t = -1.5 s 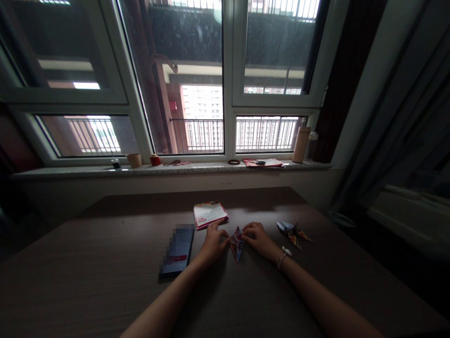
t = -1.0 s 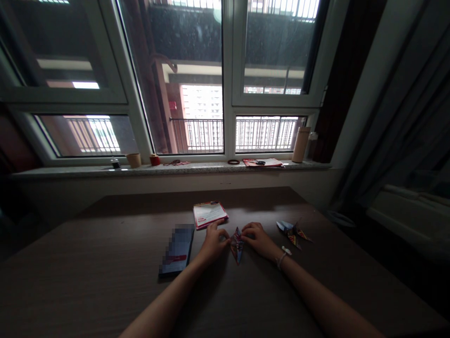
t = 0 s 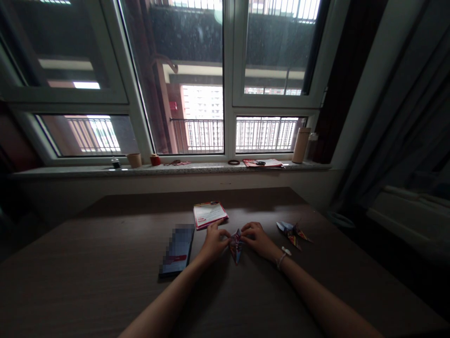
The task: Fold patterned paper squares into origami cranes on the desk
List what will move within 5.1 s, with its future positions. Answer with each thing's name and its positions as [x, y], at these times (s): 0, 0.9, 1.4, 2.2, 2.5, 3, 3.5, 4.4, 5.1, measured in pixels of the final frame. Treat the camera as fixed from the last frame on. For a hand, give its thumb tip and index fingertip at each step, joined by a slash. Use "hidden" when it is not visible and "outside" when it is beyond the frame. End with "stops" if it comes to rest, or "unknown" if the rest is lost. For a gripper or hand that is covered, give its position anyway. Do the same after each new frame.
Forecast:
partly folded patterned origami paper: [237, 245] [239, 250] [237, 253] [238, 254] [237, 254] [238, 257] [238, 255] [237, 257] [238, 259]

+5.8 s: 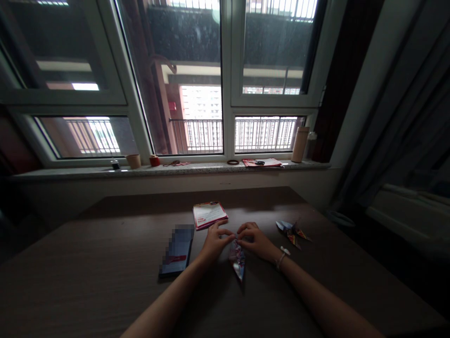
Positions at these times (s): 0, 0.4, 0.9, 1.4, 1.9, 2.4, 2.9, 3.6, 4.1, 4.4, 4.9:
partly folded patterned origami paper: [238, 259] [239, 260] [239, 259] [238, 258] [237, 256] [237, 250] stops

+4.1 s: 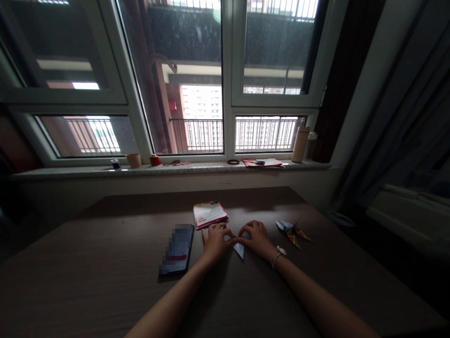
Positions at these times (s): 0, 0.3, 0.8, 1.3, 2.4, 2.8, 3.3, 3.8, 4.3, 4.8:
left hand: [236, 238]/[235, 239] [236, 238]/[234, 238] [237, 237]/[235, 238] [234, 238]/[235, 238] [231, 240]/[232, 239] [233, 245]/[234, 239] [232, 239]/[233, 237] [236, 247]/[233, 236] [237, 249]/[233, 236] [233, 245]/[232, 236]
right hand: [236, 239]/[239, 236] [236, 239]/[239, 236] [237, 237]/[240, 237] [240, 240]/[238, 236] [243, 238]/[238, 236] [242, 244]/[237, 238] [239, 240]/[239, 235] [240, 244]/[239, 236] [239, 249]/[239, 235] [238, 258]/[239, 235]

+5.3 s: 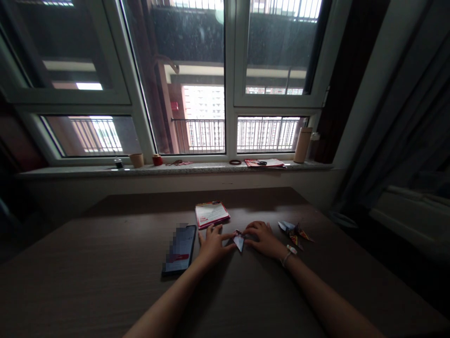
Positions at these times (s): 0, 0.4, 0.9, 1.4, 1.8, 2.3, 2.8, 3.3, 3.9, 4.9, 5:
left hand: [235, 246]/[234, 235] [235, 244]/[235, 237] [232, 237]/[232, 239] [233, 239]/[232, 235] [233, 240]/[233, 237] [234, 244]/[235, 241] [235, 245]/[237, 240] [235, 244]/[236, 241] [235, 245]/[236, 243] [235, 246]/[232, 245] [235, 246]/[232, 244]
right hand: [244, 241]/[242, 235] [245, 238]/[242, 237] [244, 237]/[243, 238] [243, 237]/[244, 239] [243, 237]/[244, 236] [240, 242]/[237, 243] [240, 245]/[235, 243] [240, 244]/[236, 243] [239, 245]/[237, 244] [240, 244]/[243, 243] [240, 245]/[243, 243]

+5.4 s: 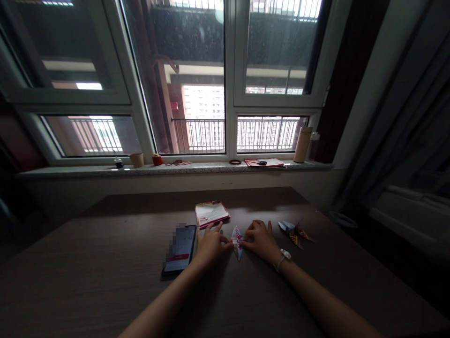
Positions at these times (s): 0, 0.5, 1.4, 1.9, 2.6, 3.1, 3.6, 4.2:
partly folded patterned origami paper: [238, 242] [238, 242] [239, 242] [238, 242] [239, 240] [241, 246] [239, 237] [242, 230]
left hand: [232, 245]/[231, 245] [233, 245]/[232, 244] [235, 246]/[238, 242] [234, 247]/[233, 243] [230, 242]/[230, 241] [230, 238]/[231, 233] [229, 234]/[229, 233] [228, 232]/[230, 226]
right hand: [240, 241]/[245, 243] [240, 240]/[245, 243] [240, 244]/[239, 243] [239, 242]/[244, 243] [242, 240]/[244, 236] [245, 241]/[240, 237] [244, 237]/[243, 234] [249, 230]/[249, 232]

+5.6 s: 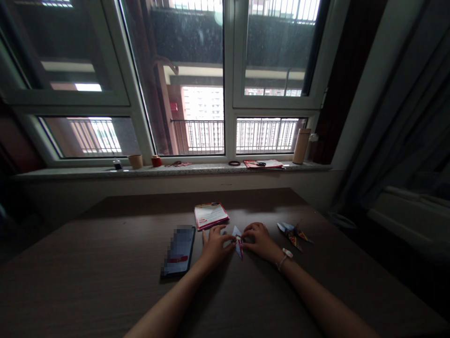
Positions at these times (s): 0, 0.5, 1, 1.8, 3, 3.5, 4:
right hand: [240, 247]/[241, 239] [240, 247]/[241, 240] [239, 247]/[237, 239] [245, 246]/[242, 243] [244, 246]/[243, 247] [245, 239]/[245, 241] [244, 238]/[244, 239]

